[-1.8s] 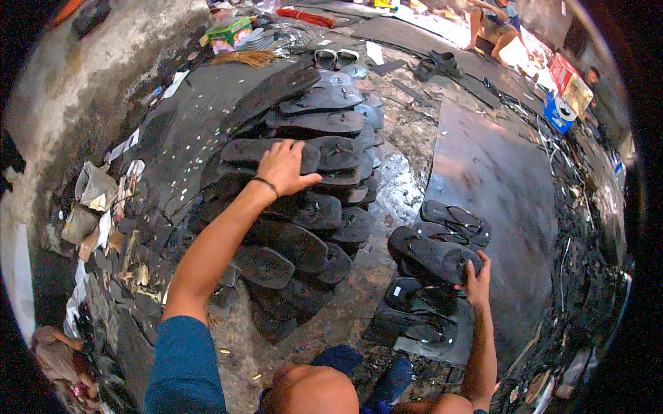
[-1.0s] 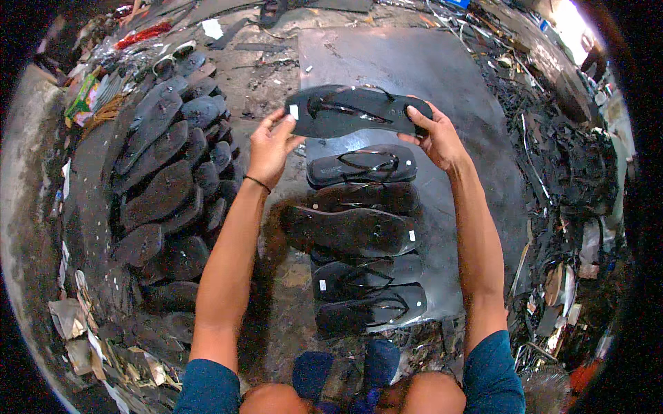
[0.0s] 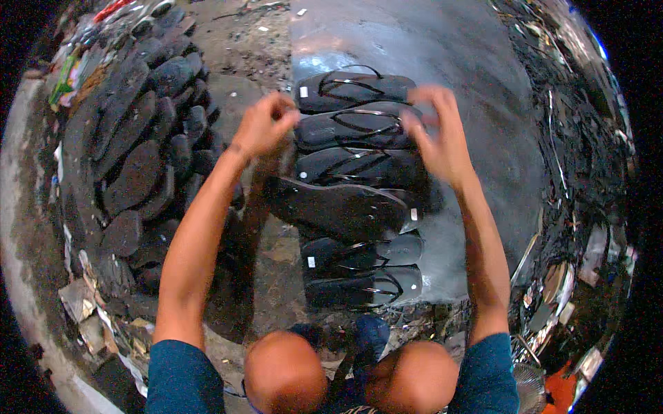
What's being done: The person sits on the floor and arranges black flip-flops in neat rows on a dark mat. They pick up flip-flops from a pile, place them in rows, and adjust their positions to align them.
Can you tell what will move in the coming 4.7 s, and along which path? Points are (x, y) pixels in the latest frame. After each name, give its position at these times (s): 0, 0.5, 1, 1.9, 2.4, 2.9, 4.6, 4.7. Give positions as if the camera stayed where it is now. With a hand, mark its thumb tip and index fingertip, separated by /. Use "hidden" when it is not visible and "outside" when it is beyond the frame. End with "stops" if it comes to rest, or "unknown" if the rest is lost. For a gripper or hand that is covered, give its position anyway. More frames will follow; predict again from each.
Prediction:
black flip-flop: (342, 209) (378, 143) (359, 48) (354, 72) (360, 75) stops
black flip-flop: hidden hidden hidden hidden (89, 96) (74, 90) (359, 51) (360, 52)
left hand: (302, 123)/(296, 109) (278, 173)/(302, 122) (316, 53)/(314, 57) (318, 84)/(302, 84) (167, 65)/(151, 60) (94, 100)/(95, 74) (319, 54)/(302, 57) (319, 55)/(301, 58)
right hand: (415, 125)/(418, 101) (459, 160)/(450, 117) (413, 50)/(418, 49) (394, 54)/(403, 42) (326, 29)/(323, 26) (223, 34)/(221, 44) (403, 48)/(411, 48) (402, 48)/(412, 48)

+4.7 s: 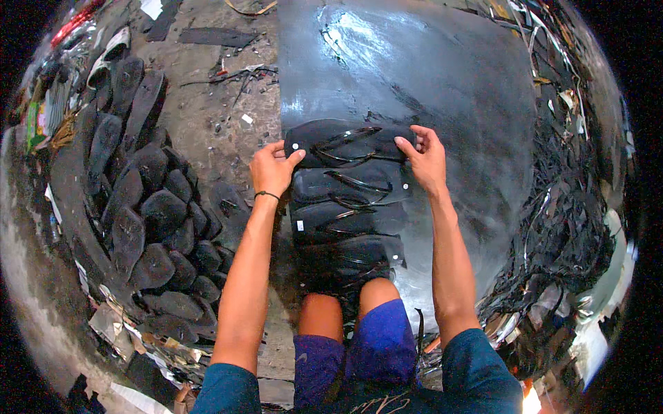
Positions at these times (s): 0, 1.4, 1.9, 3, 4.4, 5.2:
black flip-flop: hidden (342, 86) (343, 100) (329, 98) stops
black flip-flop: hidden hidden hidden (65, 259) (94, 184) (339, 59)
left hand: (302, 152)/(282, 143) (284, 90)/(272, 82) (299, 103)/(282, 99) (96, 270)/(84, 254) (141, 218)/(95, 210) (286, 65)/(270, 62)
right hand: (397, 139)/(410, 129) (402, 92)/(411, 80) (392, 102)/(408, 94) (269, 167)/(264, 146) (120, 172)/(134, 152) (385, 53)/(398, 48)

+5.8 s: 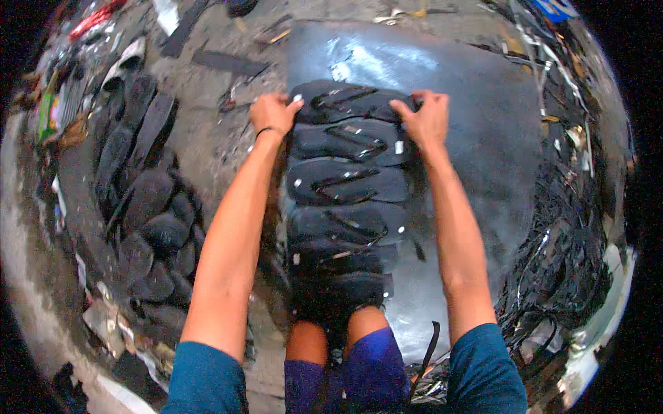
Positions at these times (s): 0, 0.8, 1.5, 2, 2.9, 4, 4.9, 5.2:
black flip-flop: hidden (303, 119) (352, 30) (354, 61) (346, 68) (339, 65) (333, 91) (333, 91)
left hand: (304, 104)/(284, 97) (242, 107)/(244, 90) (289, 25)/(281, 23) (299, 45)/(294, 44) (295, 66)/(283, 61) (294, 72)/(275, 65) outside outside
right hand: (394, 103)/(419, 94) (382, 151)/(384, 128) (413, 43)/(419, 42) (412, 71)/(418, 68) (400, 72)/(411, 72) (399, 70)/(414, 70) outside/(414, 411) outside

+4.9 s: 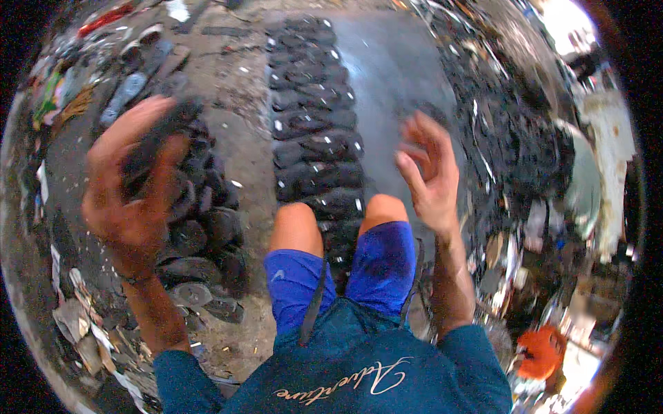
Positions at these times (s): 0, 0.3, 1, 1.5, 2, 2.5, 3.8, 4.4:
black flip-flop: (161, 140) (424, 203) (440, 221) (426, 177) (424, 178) (424, 178) (424, 183) (376, 228)
black flip-flop: hidden hidden (179, 264) (179, 264) (184, 268) (190, 298) (377, 255) (377, 255)
left hand: (176, 137)/(154, 95) (395, 193)/(393, 162) (354, 259)/(359, 252) (234, 279)/(212, 262) (219, 268)/(180, 260) (193, 334)/(176, 320) (351, 252)/(349, 233) (346, 229)/(335, 214)
right hand: (398, 157)/(419, 117) (428, 209)/(427, 180) (452, 226)/(459, 214) (429, 202)/(433, 182) (421, 226)/(434, 213) (419, 244)/(437, 234) (412, 210)/(418, 196) (410, 227)/(416, 221)

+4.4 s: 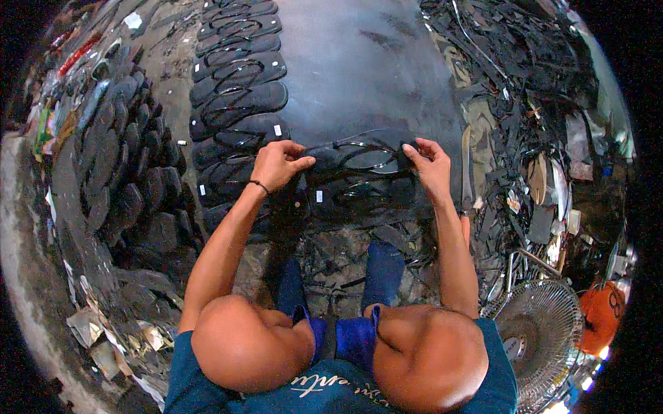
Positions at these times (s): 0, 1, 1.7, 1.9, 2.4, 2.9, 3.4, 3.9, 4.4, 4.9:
black flip-flop: hidden (98, 216) (320, 72) (351, 113) (348, 120) stops
black flip-flop: (88, 182) (88, 182) hidden hidden hidden (96, 177) (54, 185) (340, 33) (348, 84) (347, 92)
left hand: (311, 160)/(298, 148) (120, 207)/(104, 186) (259, 93)/(249, 75) (308, 124)/(294, 124) (305, 127)/(283, 119) (127, 133)/(101, 139) (45, 174)/(43, 178) (256, 46)/(248, 38) (300, 87)/(293, 82) (306, 96)/(290, 90)
right hand: (407, 146)/(415, 140) (424, 143)/(440, 134) (393, 77)/(400, 62) (399, 104)/(407, 97) (390, 116)/(408, 103) (417, 130)/(429, 121) (403, 120)/(415, 100) (428, 45)/(419, 40) (399, 81)/(403, 78) (392, 90)/(407, 87)

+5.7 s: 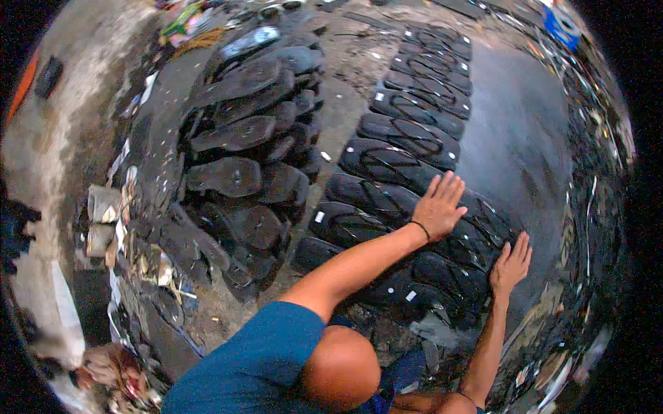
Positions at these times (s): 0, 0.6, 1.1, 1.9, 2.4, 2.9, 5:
black flip-flop: (223, 177) (211, 184) (348, 218) (489, 187) (486, 185) (476, 193) (497, 161)
left hand: (464, 210)/(462, 182) (239, 196)/(242, 172) (289, 214)/(281, 175) (461, 168)/(444, 160) (453, 174)/(453, 165) (443, 186)/(454, 175) (433, 117)/(425, 105)
right hand: (507, 242)/(520, 228) (497, 246)/(518, 234) (417, 270)/(440, 230) (521, 200)/(525, 202) (515, 197)/(525, 191) (506, 223)/(515, 207) (539, 220)/(546, 221)

